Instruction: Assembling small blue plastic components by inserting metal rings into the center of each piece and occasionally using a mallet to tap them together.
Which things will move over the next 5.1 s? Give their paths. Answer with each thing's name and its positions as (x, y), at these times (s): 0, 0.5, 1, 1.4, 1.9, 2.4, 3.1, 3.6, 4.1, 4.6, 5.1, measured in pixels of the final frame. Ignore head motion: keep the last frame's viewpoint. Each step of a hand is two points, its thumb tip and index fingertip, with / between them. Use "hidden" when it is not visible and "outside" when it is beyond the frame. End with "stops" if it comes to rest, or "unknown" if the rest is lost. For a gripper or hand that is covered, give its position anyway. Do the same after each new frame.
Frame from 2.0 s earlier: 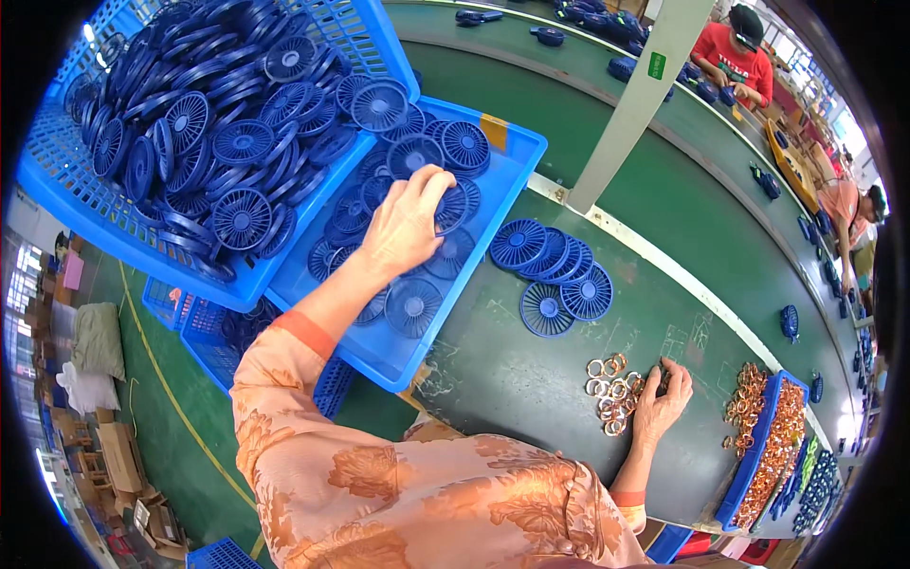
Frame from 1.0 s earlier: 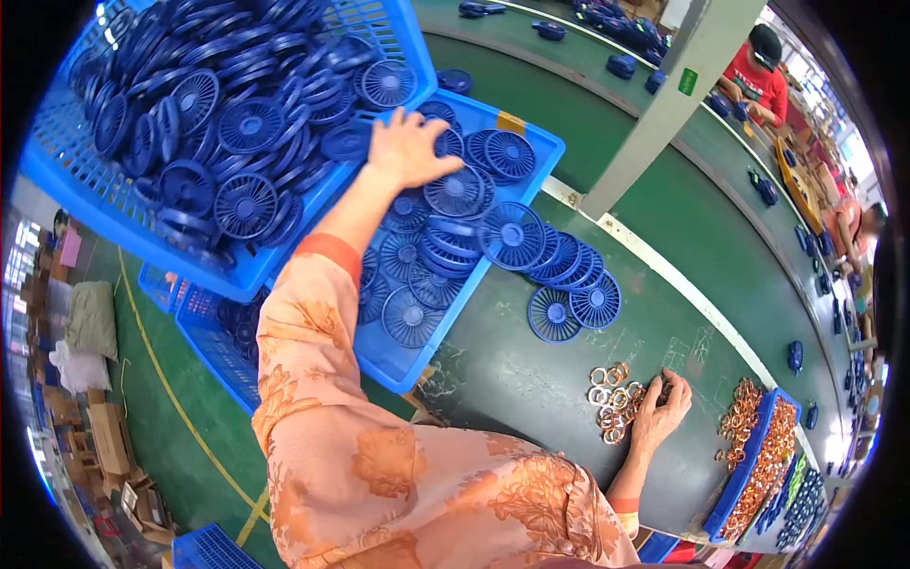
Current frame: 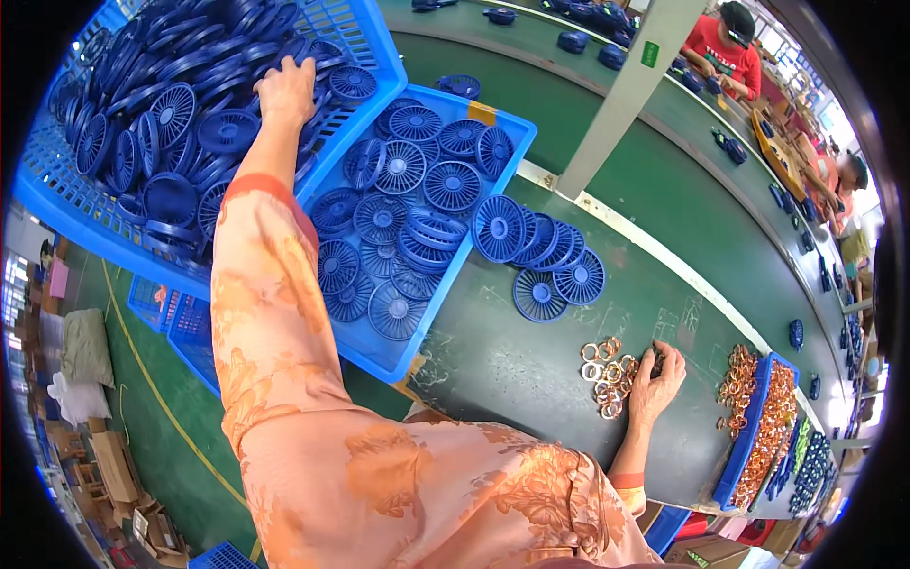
blue plastic crate of round grilles: (198, 334) (198, 334) (198, 334) (198, 334) (198, 334) (246, 352) (262, 345) (277, 362) (311, 384) (308, 381) (301, 384)
bunch of blue plastic fan grilles: (291, 97) (384, 137) (398, 195) (386, 190) stops
left hand: (293, 96)/(307, 60) (368, 164)/(402, 131) (371, 238)/(376, 188) (308, 208)/(253, 184) (287, 258)/(290, 241) (302, 380)/(285, 369) (323, 383)/(300, 365) (358, 414)/(336, 393) (399, 455)/(392, 434) (387, 444)/(384, 436) (476, 345)/(490, 328)
right hand: (652, 354)/(659, 345) (651, 353)/(658, 343) (650, 352)/(657, 341) (652, 350)/(660, 340) (658, 345)/(665, 334) (638, 330)/(642, 314) (455, 375)/(443, 365) (455, 374)/(443, 364) (449, 376)/(439, 366) (442, 386)/(435, 380) (568, 417)/(568, 411)

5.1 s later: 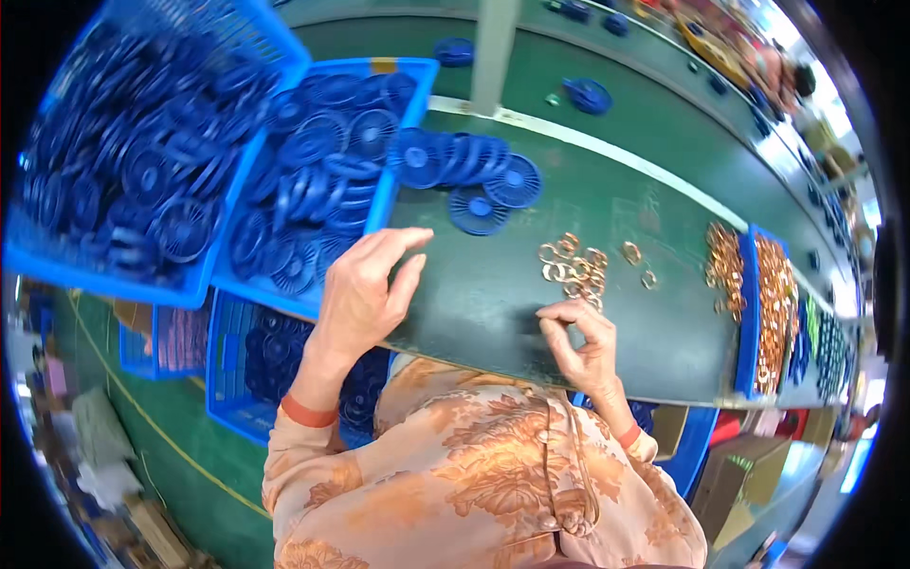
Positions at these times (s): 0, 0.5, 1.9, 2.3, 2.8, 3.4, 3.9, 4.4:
round blue plastic fan grille: (513, 181) (524, 173) (580, 187) (585, 204) (584, 235) (604, 262) (550, 289) (534, 280)
shiny copper metal ring: (648, 280) (654, 275) (673, 271) (667, 256) (656, 269) (634, 263) hidden hidden
left hand: (422, 263)/(430, 241) (519, 213)/(531, 168) (596, 208)/(564, 193) (593, 213)/(572, 209) (594, 234)/(592, 213) (616, 285)/(613, 270) (575, 295)/(573, 283) (548, 270)/(550, 268)
right hand: (547, 324)/(544, 318) (651, 290)/(661, 282) (673, 274)/(675, 263) (674, 265)/(672, 249) (659, 276)/(662, 261) (626, 278)/(637, 255) (578, 286)/(582, 257) (549, 281)/(551, 249)

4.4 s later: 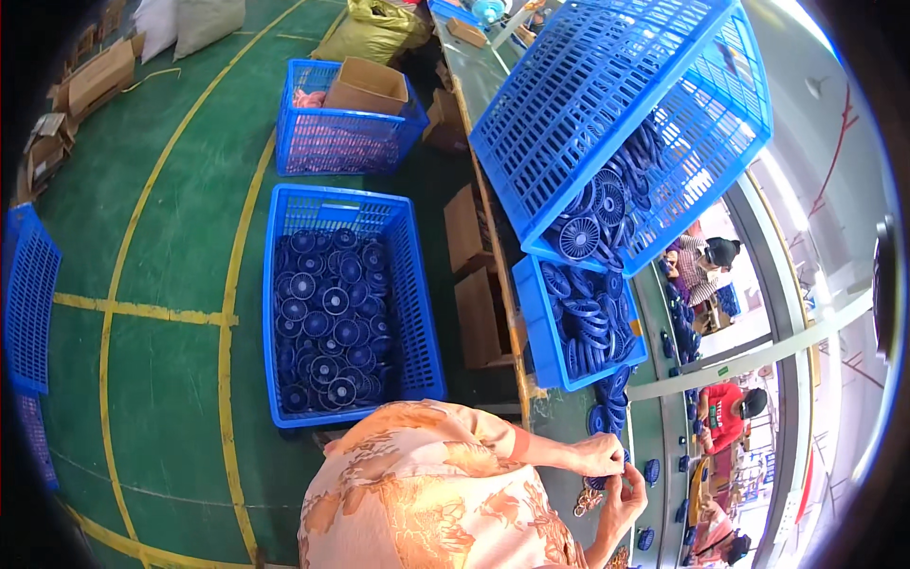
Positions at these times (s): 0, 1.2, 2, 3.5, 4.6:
round blue plastic fan grille: (609, 467) (611, 471) (603, 483) (596, 490) (598, 491)
left hand: (619, 468)/(610, 470) (611, 470)/(610, 474) (610, 468)/(606, 478) (597, 483)/(595, 483) (596, 487)/(594, 488)
right hand: (615, 472)/(625, 463) (614, 497)/(623, 491) (606, 498)/(616, 494) (601, 491)/(611, 488) (596, 497)/(613, 493)

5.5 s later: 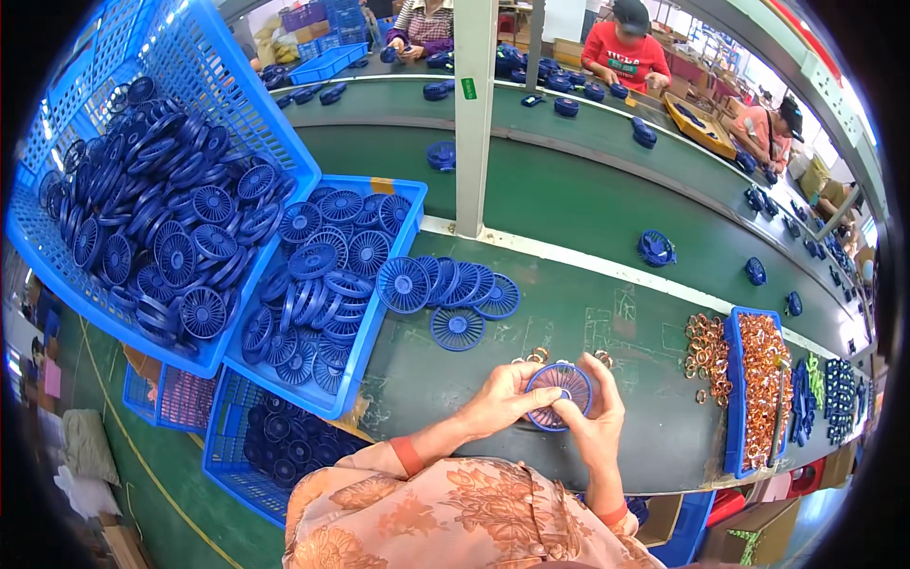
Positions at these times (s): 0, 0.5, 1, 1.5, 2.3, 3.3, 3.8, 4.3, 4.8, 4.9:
round blue plastic fan grille: (557, 395) (560, 401) (550, 378) (546, 381) (586, 355) (671, 308) stops
round blue plastic fan grille: (496, 296) (496, 296) (496, 296) (496, 296) (496, 296) (496, 296) (509, 303) (525, 365) (528, 365) (534, 366)
shiny copper metal ring: (559, 395) (563, 402) (551, 376) (545, 380) hidden hidden hidden hidden hidden hidden
shiny copper metal ring: hidden hidden hidden hidden hidden (691, 411) (606, 416) (600, 398) (571, 379) (570, 381)
left hand: (556, 392)/(564, 378) (561, 401)/(568, 387) (545, 369)/(551, 362) (538, 370)/(547, 364) (552, 381)/(551, 348) (515, 349)/(522, 316) (495, 332)/(524, 277) (540, 362)/(522, 349) (513, 346)/(523, 350) (516, 348)/(527, 353)
right hand: (556, 397)/(581, 361) (568, 395)/(568, 387) (548, 391)/(554, 370) (543, 391)/(548, 376) (593, 363)/(594, 354) (689, 411)/(688, 413) (611, 418)/(609, 409) (598, 396)/(602, 378) (573, 389)/(573, 365) (568, 392)/(571, 367)

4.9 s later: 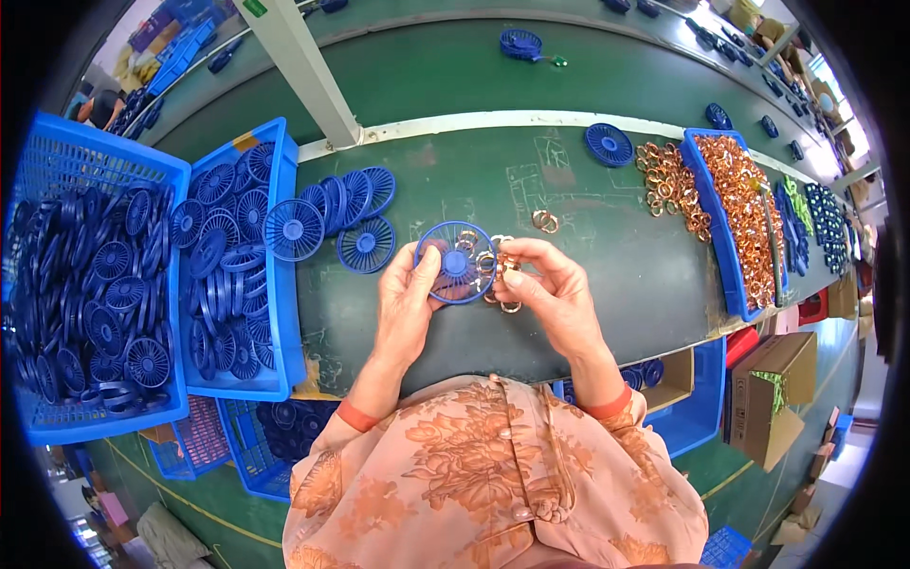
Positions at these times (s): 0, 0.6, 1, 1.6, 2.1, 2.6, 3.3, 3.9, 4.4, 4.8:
round blue plastic fan grille: (455, 262) (470, 262) (469, 285) (498, 284) (527, 153) (556, 146) stops
round blue plastic fan grille: (373, 191) (373, 191) (373, 191) (373, 191) (373, 191) (373, 191) (412, 191) (470, 243) (470, 252) (468, 279)
shiny copper metal ring: (506, 263) (471, 259) (466, 283) (491, 290) hidden hidden hidden hidden hidden hidden
shiny copper metal ring: (549, 222) (549, 222) (549, 222) (549, 222) (541, 219) (569, 229) (566, 245) (516, 256) (473, 252) (463, 277)
left hand: (430, 248)/(448, 247) (452, 256)/(465, 255) (451, 265)/(466, 267) (495, 286)/(493, 258) (514, 166)/(527, 150) (554, 187)/(559, 155) (428, 226)/(420, 155) (441, 223)/(456, 229) (452, 239)/(465, 238) (452, 254)/(464, 257)
right hand: (509, 277)/(502, 246) (481, 276)/(481, 251) (477, 296)/(473, 278) (528, 287)/(551, 242) (539, 239)/(543, 222) (573, 222)/(571, 221) (568, 240)/(563, 230) (520, 262)/(517, 237) (480, 264)/(481, 242) (468, 295)/(466, 275)

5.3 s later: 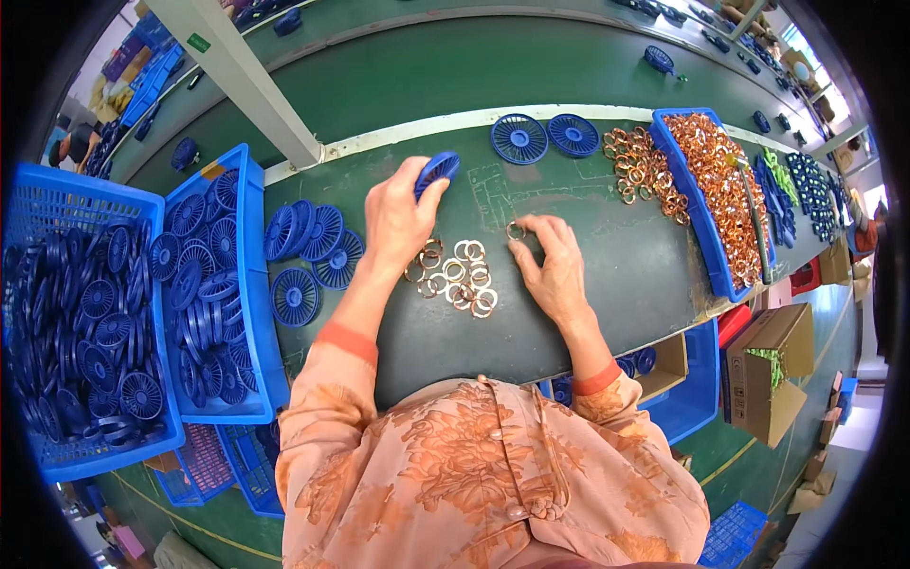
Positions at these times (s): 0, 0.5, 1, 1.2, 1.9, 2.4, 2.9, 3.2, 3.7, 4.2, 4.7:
round blue plastic fan grille: (437, 174) (441, 146) stops
round blue plastic fan grille: (323, 232) (323, 232) (324, 234) (333, 232) (423, 274) (422, 273) (431, 271) (435, 271) (429, 263) (381, 165) (387, 162)
shiny copper metal ring: (516, 230) (537, 226) (521, 248) (515, 259) (452, 270) (428, 272) (431, 273) (434, 274) (438, 267) hidden hidden
left hand: (441, 185)/(435, 167) (434, 208)/(434, 163) (314, 257)/(336, 206) (351, 265)/(332, 197) (398, 251)/(424, 256) (411, 270)/(418, 257) (421, 274)/(427, 259) (424, 277)/(430, 263) (431, 257)/(425, 249) (380, 184)/(380, 166) (385, 272)/(360, 208)
right hand: (514, 247)/(520, 224) (537, 234)/(539, 232) (523, 246)/(519, 233) (513, 258)/(508, 241) (455, 285)/(453, 254) (437, 282)/(438, 256) (443, 277)/(444, 256) (448, 275)/(450, 255) (462, 278)/(466, 248) (501, 260)/(489, 251) (499, 266)/(501, 257)

